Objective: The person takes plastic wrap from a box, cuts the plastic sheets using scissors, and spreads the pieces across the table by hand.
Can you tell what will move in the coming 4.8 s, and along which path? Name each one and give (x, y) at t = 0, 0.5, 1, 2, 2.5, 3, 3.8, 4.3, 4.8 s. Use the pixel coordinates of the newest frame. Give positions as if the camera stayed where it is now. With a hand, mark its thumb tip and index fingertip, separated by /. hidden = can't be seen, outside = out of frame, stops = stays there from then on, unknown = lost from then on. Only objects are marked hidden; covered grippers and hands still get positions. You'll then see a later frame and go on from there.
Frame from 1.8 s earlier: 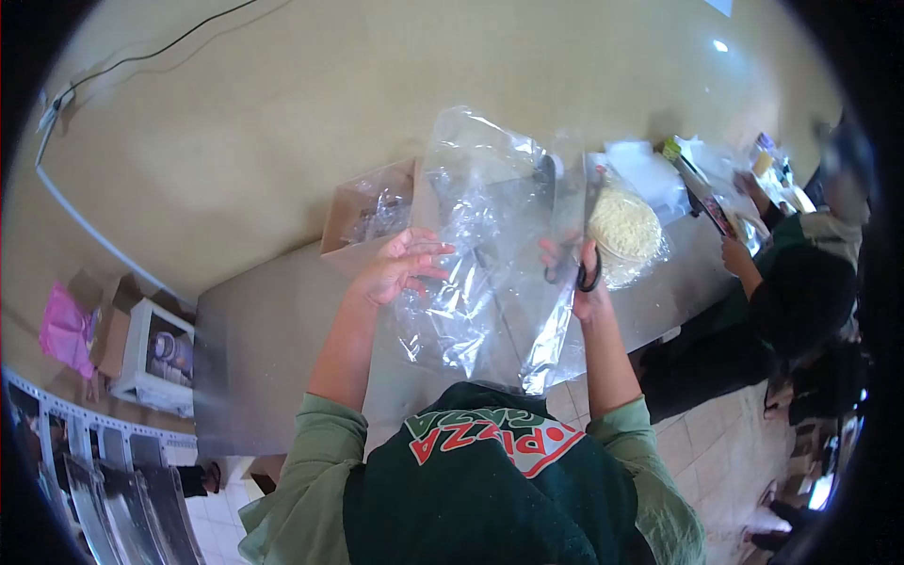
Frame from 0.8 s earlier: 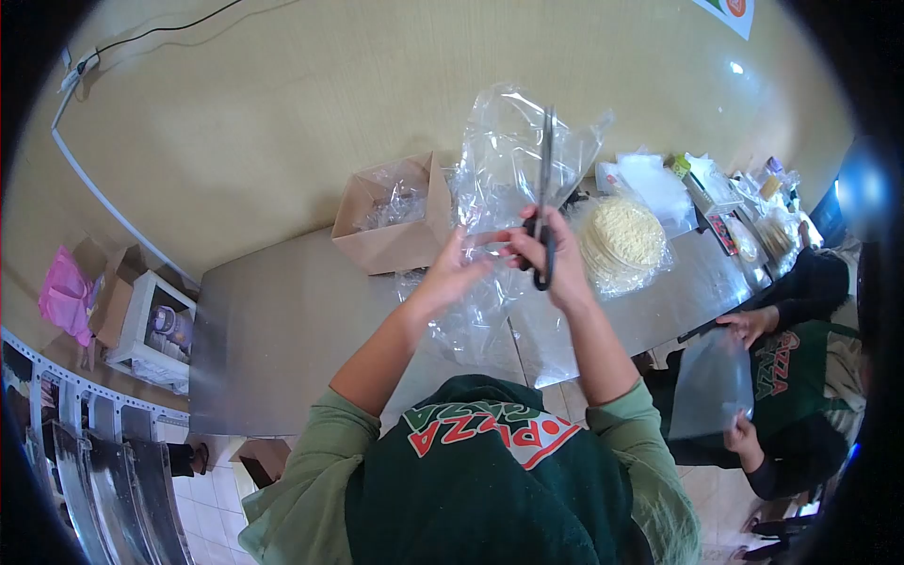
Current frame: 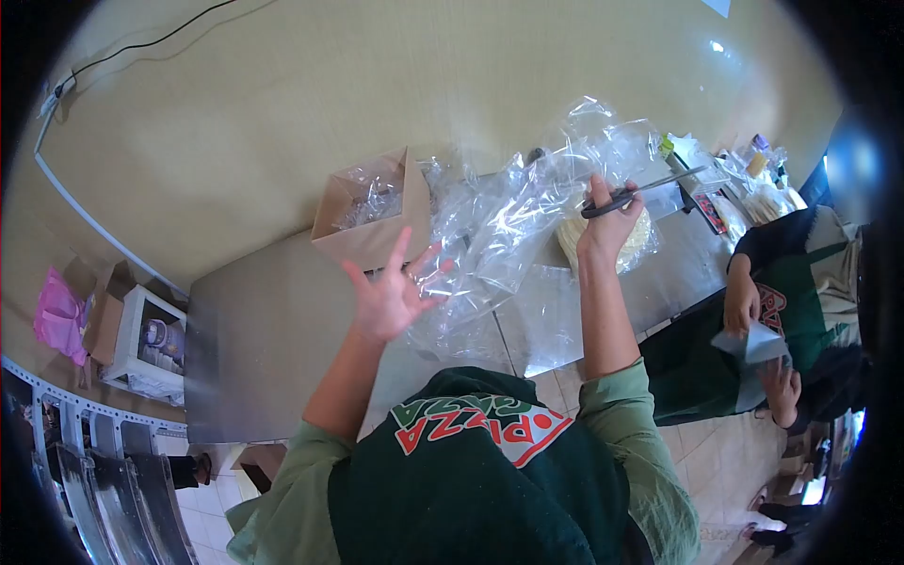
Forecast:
black-handled scissors: (631, 194) (617, 193) (565, 224) (575, 183) (534, 265) (525, 267) (529, 276) (526, 271) (536, 249)
large clear plastic sheet: (516, 219) (500, 221) (457, 260) (466, 262) (443, 235) (436, 239) (443, 246) (449, 273) (459, 280)
left hand: (339, 264)/(414, 232) (436, 299)/(432, 285) (308, 309)/(355, 293) (468, 247)/(481, 237) (433, 221)/(446, 222) (424, 228)/(435, 228) (453, 230)/(460, 213) (490, 241)/(493, 244) (512, 231)/(505, 238)
right hand: (593, 176)/(624, 182) (578, 176)/(611, 182) (558, 209)/(560, 206) (550, 206)/(555, 181) (539, 314)/(522, 264) (532, 308)/(517, 275) (528, 308)/(522, 283) (529, 296)/(520, 287) (542, 260)/(535, 265)

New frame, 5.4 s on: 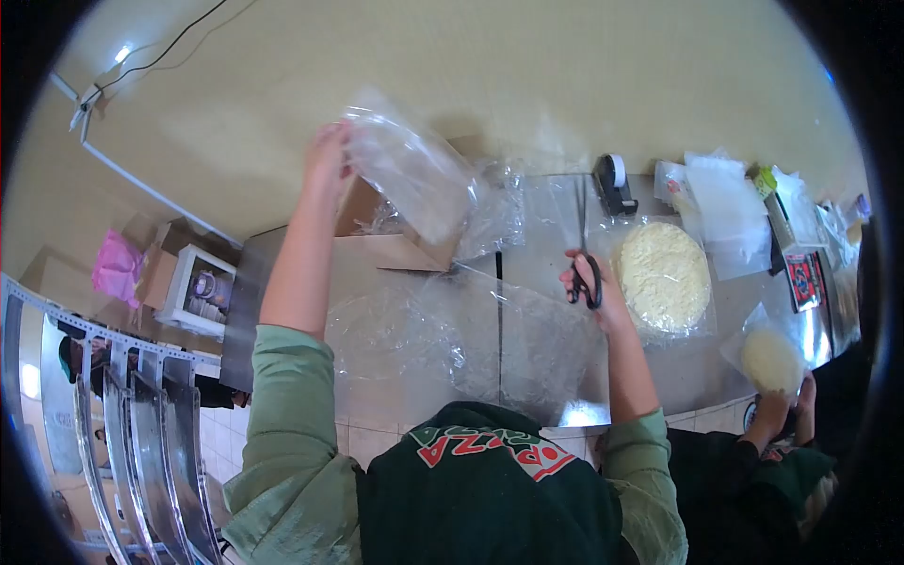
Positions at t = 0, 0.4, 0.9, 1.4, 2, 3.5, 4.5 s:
black-handled scissors: (583, 254) (599, 314) (515, 350) (477, 326) (431, 344) (501, 332) (581, 256)
large clear plastic sheet: (438, 332) (438, 332) (438, 332) (438, 332) (446, 300) (455, 271) (434, 272)
clear plastic offcut: (410, 169) (394, 194) (325, 236) stops
left hand: (345, 123)/(349, 126) (389, 169)/(384, 167) (325, 231)/(294, 207) (336, 336)/(362, 330) (411, 292)/(417, 298) (405, 237)/(418, 254) (316, 247)/(326, 245)
right hand: (578, 256)/(568, 257) (586, 323)/(584, 316) (494, 362)/(521, 339) (462, 348)/(481, 325) (419, 367)/(435, 339) (492, 345)/(498, 315) (534, 294)/(564, 260)

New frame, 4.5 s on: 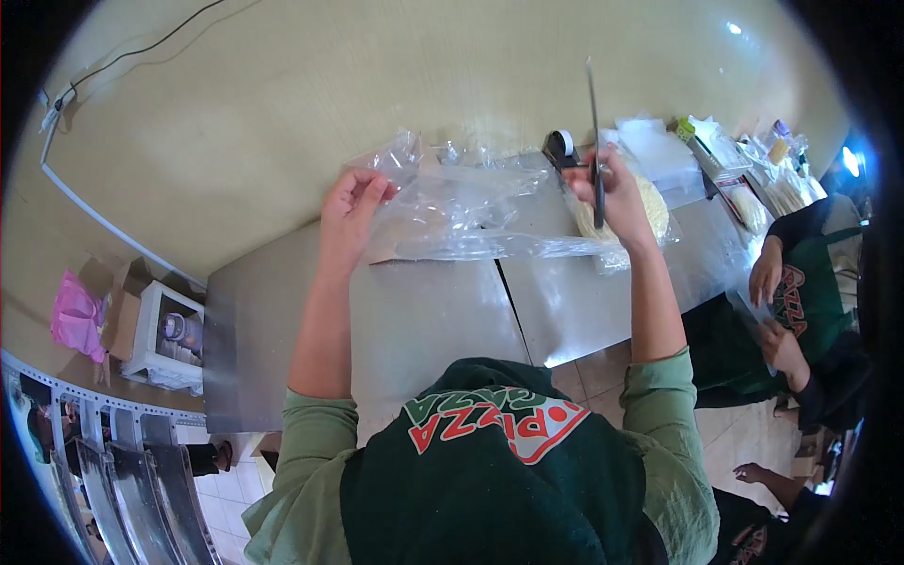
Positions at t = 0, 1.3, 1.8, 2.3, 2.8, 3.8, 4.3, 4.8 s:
black-handled scissors: (596, 153) (573, 231) (555, 241) (544, 240) (534, 229) (524, 222) (501, 218) (485, 214)
large clear plastic sheet: (466, 212) (367, 194) (370, 207) (379, 208) (365, 214) (385, 228) (381, 231) (380, 240)
left hand: (380, 178)/(384, 181) (231, 89)/(252, 93) (250, 73)/(270, 83) (264, 71)/(284, 83) (262, 74)/(282, 87) (286, 82)/(310, 94) (303, 85)/(326, 97) (326, 103)/(334, 104)
right hand: (572, 186)/(582, 163) (606, 273)/(559, 253) (577, 303)/(537, 241) (561, 299)/(532, 245) (561, 289)/(529, 244) (571, 292)/(521, 239) (543, 293)/(500, 233) (522, 294)/(480, 232)

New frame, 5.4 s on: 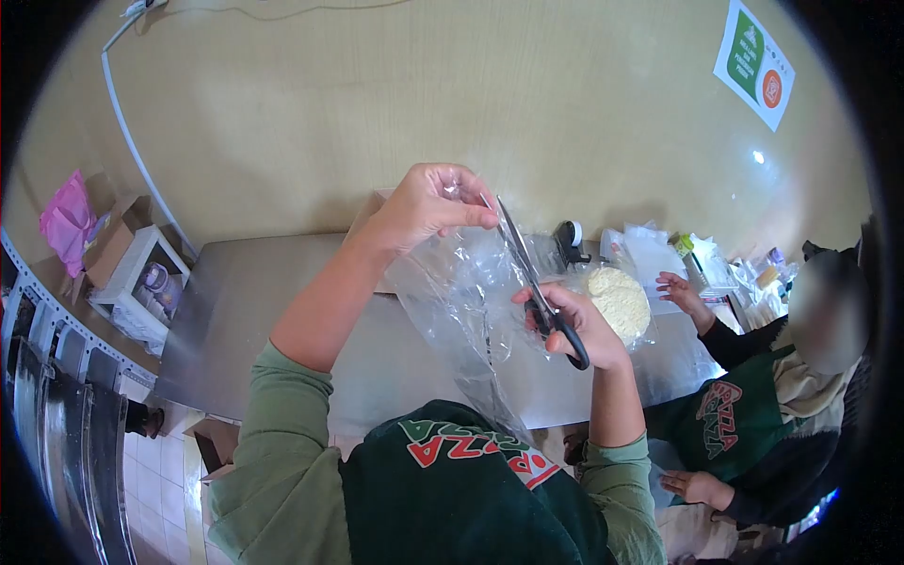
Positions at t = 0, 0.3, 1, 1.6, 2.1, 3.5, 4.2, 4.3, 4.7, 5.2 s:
black-handled scissors: (537, 290) (546, 286) (518, 315) (519, 330) (539, 202) (547, 432) (550, 430) (540, 450) (512, 464) (514, 471)
large clear plastic sheet: (459, 290) (473, 297) (443, 257) (412, 195) (437, 208) (414, 220) stops
flat clear plastic sheet: (530, 374) (530, 374) (530, 374) (530, 374) (530, 374) (501, 353) (483, 370) stops
left hand: (490, 220)/(488, 203) (516, 243)/(513, 227) (457, 195)/(450, 198) (357, 150)/(369, 163) (357, 189)/(372, 199) (481, 401)/(493, 385) (478, 424)/(492, 397) (478, 426)/(489, 403) (484, 423)/(488, 415) (487, 344)/(491, 318)
right hand: (553, 352)/(521, 300) (564, 337)/(530, 300) (503, 356)/(519, 314) (496, 338)/(512, 313) (504, 215)/(525, 204) (538, 430)/(538, 429) (540, 431)/(546, 427) (538, 458)/(531, 454) (512, 471)/(503, 474) (504, 470)/(506, 469)

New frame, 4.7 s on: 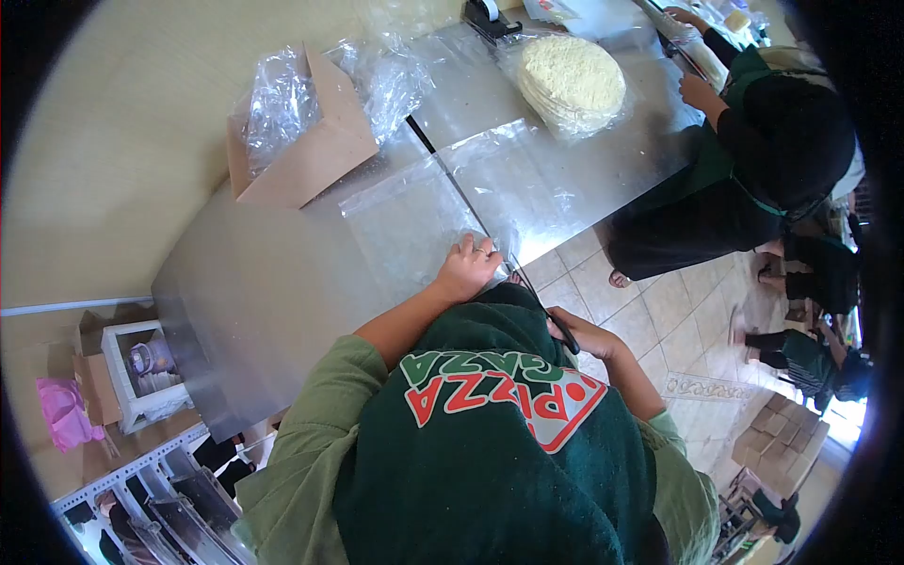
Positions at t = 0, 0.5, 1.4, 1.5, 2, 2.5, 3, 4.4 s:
black-handled scissors: (544, 308) (550, 316) (520, 245) (527, 243) (503, 225) (517, 207) (555, 304) (501, 243)
flat clear plastic sheet: (455, 208) (455, 203) (446, 215) (460, 224) (462, 246) (463, 242) (462, 231) (450, 223)
left hand: (491, 269)/(490, 258) (446, 176)/(434, 146) (380, 214)/(382, 202) (398, 224)/(399, 216) (426, 273)/(436, 248) (462, 278)/(464, 248) (472, 258)/(474, 240) (463, 255)/(468, 240)
right hand: (547, 323)/(540, 320) (538, 324)/(541, 313) (528, 242)/(515, 261) (533, 250)/(521, 258) (523, 223)/(505, 211) (518, 229)/(525, 206) (558, 319)/(554, 322) (501, 258)/(506, 262)

